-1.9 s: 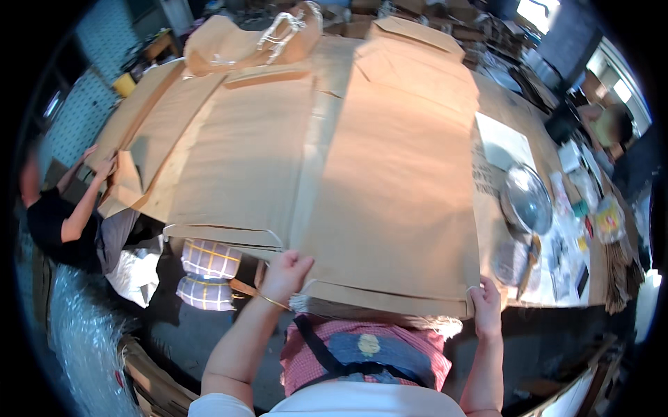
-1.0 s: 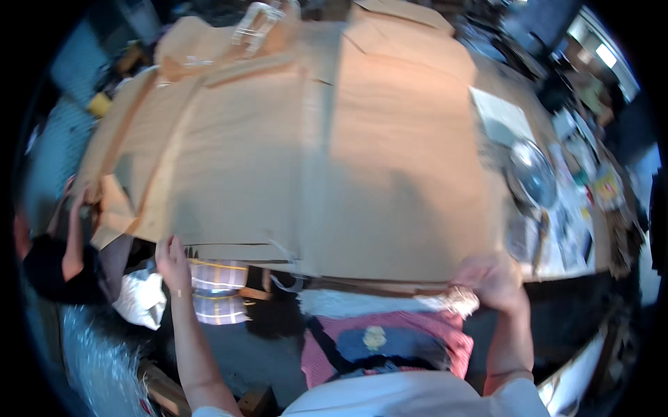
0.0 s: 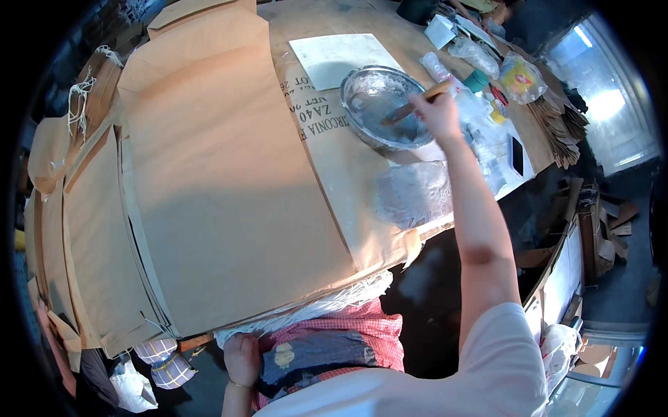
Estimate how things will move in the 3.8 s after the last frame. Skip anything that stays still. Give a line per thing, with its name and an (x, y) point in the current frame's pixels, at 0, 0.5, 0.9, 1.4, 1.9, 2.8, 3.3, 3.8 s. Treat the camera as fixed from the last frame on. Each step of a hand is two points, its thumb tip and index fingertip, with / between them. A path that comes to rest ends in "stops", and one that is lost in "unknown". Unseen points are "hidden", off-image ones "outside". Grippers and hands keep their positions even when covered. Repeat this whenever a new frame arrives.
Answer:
wooden-handled glue brush: (414, 105) (418, 116) (218, 332) (230, 305) (321, 252) (435, 192) stops
white string: hidden hidden hidden hidden hidden (262, 355) (266, 279) (268, 283)
left hand: (256, 340)/(256, 340) (243, 354)/(245, 349) (213, 348)/(212, 348) (219, 340)/(217, 340) (212, 341)/(212, 342) (176, 375)/(176, 376) (191, 305)/(190, 305) (199, 318)/(202, 307)
right hand: (413, 98)/(420, 109) (430, 93)/(427, 105) (224, 326)/(214, 318) (229, 308)/(230, 304) (317, 249)/(336, 252) (348, 326)/(335, 324) (341, 248)/(343, 242) (340, 257)/(360, 255)

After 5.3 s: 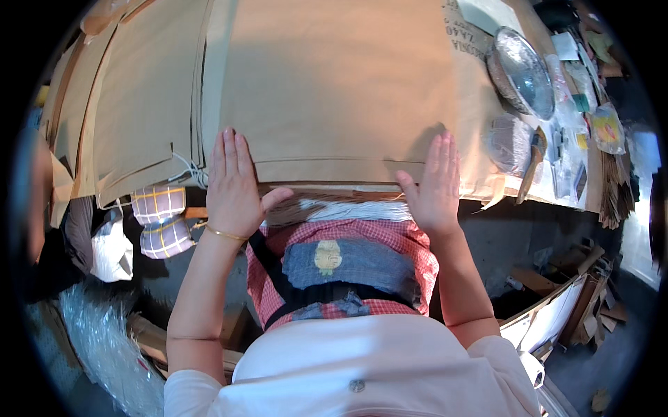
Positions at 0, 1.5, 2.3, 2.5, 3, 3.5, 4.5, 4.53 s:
wooden-handled glue brush: (533, 160) (533, 160) (392, 171) (319, 149) (444, 150) (326, 168) (535, 154) (535, 154)
brown paper bag: (339, 68) (142, 100) stops
left hand: (277, 179)/(236, 133) (129, 194)/(121, 190) (284, 232)/(281, 228) (266, 225)/(261, 221) (266, 202)/(261, 192) (261, 198)/(255, 196) (269, 282)/(269, 286) (269, 290)/(270, 293)
right hand: (398, 171)/(437, 136) (460, 200)/(453, 189) (391, 165)/(390, 163) (292, 151)/(294, 147) (431, 138)/(444, 150) (323, 160)/(327, 159) (464, 198)/(457, 175) (421, 219)/(415, 189)

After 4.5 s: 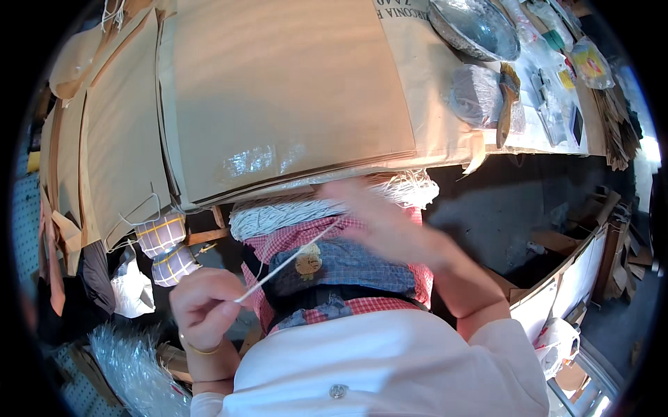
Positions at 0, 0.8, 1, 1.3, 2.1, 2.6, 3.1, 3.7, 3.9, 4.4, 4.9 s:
wooden-handled glue brush: (507, 101) (507, 101) (507, 101) (507, 101) (507, 101) (507, 101) (507, 101) (507, 101) (508, 100) (507, 32) (505, 36)
brown paper bag: (284, 73) (284, 73) (284, 73) (284, 73) (277, 69) (271, 44) (174, 88) (125, 127) stops
white string: (292, 257) (302, 149) (306, 148) (299, 153) hidden hidden hidden hidden hidden hidden hidden
left hand: (231, 292)/(233, 295) (205, 178)/(201, 172) (203, 180)/(202, 170) (221, 194)/(225, 176) (284, 191)/(246, 146) (216, 175)/(190, 155) (130, 221)/(135, 220) (137, 223)/(128, 220) (226, 216)/(213, 207) (283, 226)/(286, 213) (276, 234)/(280, 228)
right hand: (386, 199)/(370, 169) (402, 132)/(407, 129) (402, 146)/(413, 136) (389, 137)/(392, 128) (301, 176)/(304, 126) (404, 127)/(407, 104) (301, 136)/(288, 112) (388, 156)/(382, 147) (519, 143)/(506, 105) (503, 29)/(505, 31) (494, 21)/(504, 40)

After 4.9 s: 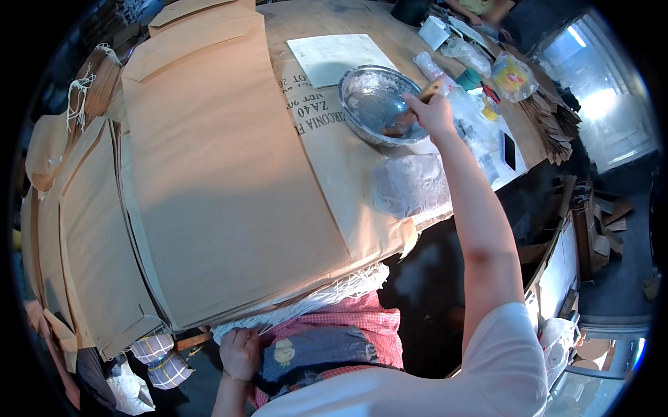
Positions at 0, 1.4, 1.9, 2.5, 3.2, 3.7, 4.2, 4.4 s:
wooden-handled glue brush: (414, 108) (266, 255) (335, 213) (426, 187) stops
white string: hidden hidden hidden (242, 370) (255, 263) (257, 264) hidden hidden
left hand: (254, 340)/(256, 335) (212, 330)/(207, 326) (202, 332)/(201, 333) (192, 384)/(192, 383) (178, 290)/(174, 288) (186, 301)/(191, 290) (197, 309)/(190, 288) (190, 286)/(183, 282)
right hand: (402, 98)/(415, 112) (254, 260)/(257, 258) (330, 205)/(335, 206) (308, 344)/(296, 339) (332, 230)/(333, 224) (333, 236)/(347, 230) (320, 231)/(322, 231) (313, 223)/(320, 223)

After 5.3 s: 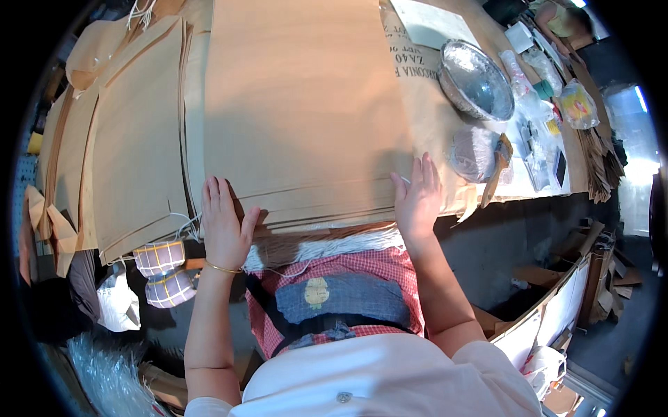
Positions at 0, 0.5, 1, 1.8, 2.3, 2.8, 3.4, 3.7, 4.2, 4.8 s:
wooden-handled glue brush: (498, 167) (498, 167) (498, 167) (499, 165) (365, 208) (346, 186) (450, 172) (501, 142) (488, 153) (488, 153)
brown paper bag: (303, 99) (288, 91) (123, 156) (132, 145) stops
white string: hidden hidden hidden hidden hidden hidden hidden hidden (294, 268) (326, 193)
left hand: (256, 208)/(219, 179) (212, 209)/(214, 208) (89, 238)/(91, 244) (287, 267)/(288, 263) (264, 275)/(267, 270) (252, 248)/(249, 245) (244, 247)/(243, 248) (245, 247)/(244, 249) (209, 276)/(213, 271) (232, 208)/(228, 201)
right hand: (397, 179)/(419, 158) (412, 184)/(407, 168) (194, 187)/(193, 167) (504, 182)/(497, 161) (375, 195)/(374, 192) (338, 175)/(348, 183) (444, 145)/(445, 158) (503, 151)/(501, 138) (392, 256)/(381, 251) (407, 188)/(414, 182)

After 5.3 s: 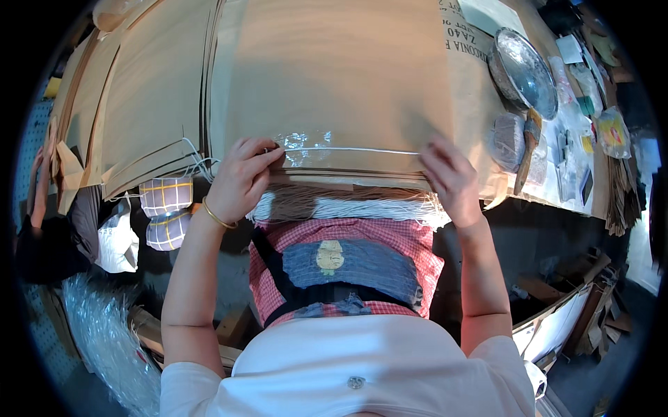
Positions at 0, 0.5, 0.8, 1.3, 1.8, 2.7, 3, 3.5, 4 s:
brown paper bag: (342, 63) (343, 58) (337, 61) (344, 44) (342, 31) (336, 30) (340, 38) (135, 76) (149, 80)
left hand: (268, 170)/(279, 149) (264, 142)/(256, 136) (327, 180)/(310, 126) (258, 155)/(236, 126) (268, 157)/(241, 127) (262, 157)/(230, 128) (241, 164)/(241, 174) (100, 180)/(108, 186) (170, 181)/(162, 171)
right hand: (432, 161)/(435, 152) (423, 142)/(430, 134) (344, 166)/(359, 121) (435, 154)/(453, 134) (437, 150)/(452, 142) (442, 152)/(458, 131) (454, 165)/(455, 145) (215, 127)/(215, 110) (523, 180)/(519, 150)

